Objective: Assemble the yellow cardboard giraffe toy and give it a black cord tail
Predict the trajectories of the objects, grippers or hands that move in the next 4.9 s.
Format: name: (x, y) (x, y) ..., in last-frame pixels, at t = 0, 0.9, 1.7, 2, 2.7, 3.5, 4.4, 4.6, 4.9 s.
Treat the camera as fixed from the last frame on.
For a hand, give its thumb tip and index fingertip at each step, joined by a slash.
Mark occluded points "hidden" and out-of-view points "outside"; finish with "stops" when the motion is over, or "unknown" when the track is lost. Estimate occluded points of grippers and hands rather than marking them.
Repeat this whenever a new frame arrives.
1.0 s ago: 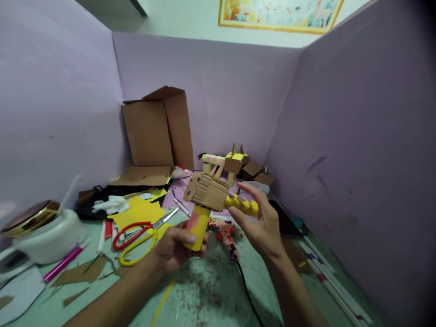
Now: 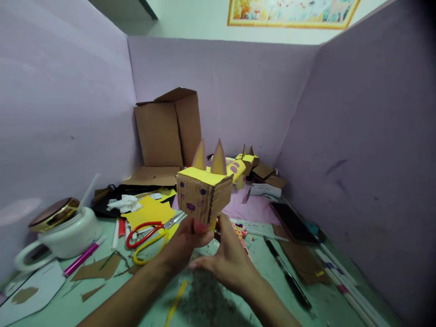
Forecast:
yellow cardboard giraffe toy: (204, 193) (199, 205) (185, 194) (180, 193) (180, 193) (193, 204) stops
colorful patterned hot glue gun: (239, 234) hidden (235, 232) (235, 225) (264, 210) (235, 222) (236, 230) stops
left hand: (218, 234)/(217, 214) (179, 203)/(185, 200) (173, 199)/(179, 189) (167, 197)/(175, 188) (167, 198)/(175, 188) (182, 214)/(186, 192) stops
right hand: (190, 258)/(205, 210) (225, 235)/(219, 209) (234, 244)/(242, 250) (235, 238)/(240, 243) (259, 225)/(255, 233) (226, 239)/(228, 233) (222, 248)/(229, 238) stops

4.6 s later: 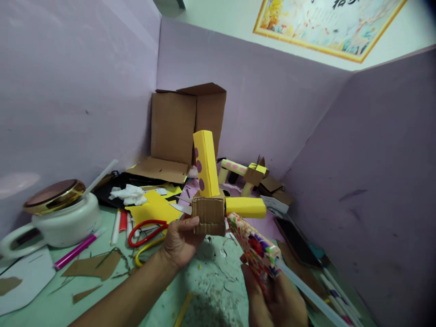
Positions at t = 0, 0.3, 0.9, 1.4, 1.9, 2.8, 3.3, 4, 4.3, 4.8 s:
colorful patterned hot glue gun: (255, 245) (256, 247) (310, 236) (246, 246) stops
left hand: (199, 219)/(203, 195) (199, 219)/(202, 194) (195, 214)/(203, 198) (195, 215)/(203, 202) (198, 215)/(207, 203) (205, 219)/(214, 208) (213, 224)/(218, 209) (213, 224)/(217, 207) (208, 222)/(214, 205) (195, 215)/(209, 196)
right hand: (245, 266)/(249, 253) (246, 267)/(250, 255) (285, 244)/(281, 247) (263, 221)/(265, 205) (243, 213)/(247, 200) (242, 228)/(254, 215) (238, 226)/(249, 218) (239, 226)/(251, 218) (241, 231)/(265, 198) (265, 223)/(258, 223)

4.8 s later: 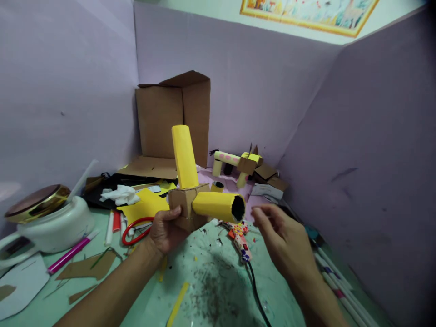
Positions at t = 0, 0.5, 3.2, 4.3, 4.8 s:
yellow cardboard giraffe toy: (191, 202) (194, 208) (197, 211) (196, 209) (203, 212)
colorful patterned hot glue gun: (238, 236) (240, 217) (237, 223) hidden hidden
left hand: (183, 209)/(198, 189) (181, 218)/(195, 199) (180, 221)/(202, 206) (187, 221)/(202, 203) (195, 225)/(207, 210)
right hand: (253, 210)/(248, 211) (243, 227)/(244, 237) (238, 230)/(238, 244) (218, 232)/(221, 217) (222, 229)/(231, 222)

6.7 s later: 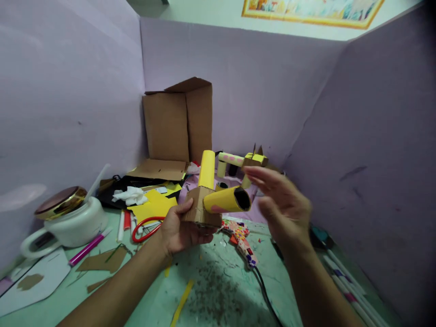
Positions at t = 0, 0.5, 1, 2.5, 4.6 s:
yellow cardboard giraffe toy: (206, 203) (199, 195) (204, 208) (201, 167) (194, 180)
left hand: (195, 199)/(213, 209) (187, 190)/(210, 202) (194, 197)/(212, 209) (193, 174)/(197, 158) unknown

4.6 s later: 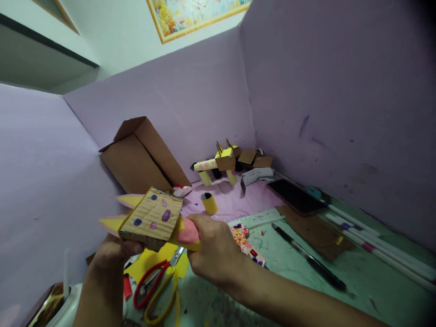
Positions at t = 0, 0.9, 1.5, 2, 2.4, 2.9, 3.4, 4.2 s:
yellow cardboard giraffe toy: (155, 220) (145, 235) (150, 250) (136, 245) (127, 194) (191, 236) (187, 247) (191, 249)
right hand: (196, 249)/(185, 232) (178, 279)/(171, 270) outside/(165, 309) outside/(153, 305) (200, 201)/(206, 185) (204, 195)/(203, 179) (188, 219)/(179, 201) (194, 216)/(191, 218)

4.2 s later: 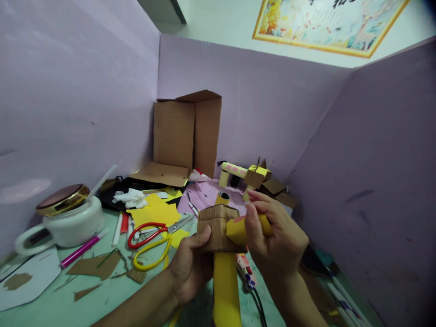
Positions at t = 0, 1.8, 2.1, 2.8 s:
yellow cardboard giraffe toy: (220, 232) (208, 218) (209, 217) (209, 224)
left hand: (212, 227)/(229, 230) (194, 209)/(217, 216) (197, 211)/(218, 218) (202, 218)/(213, 212)

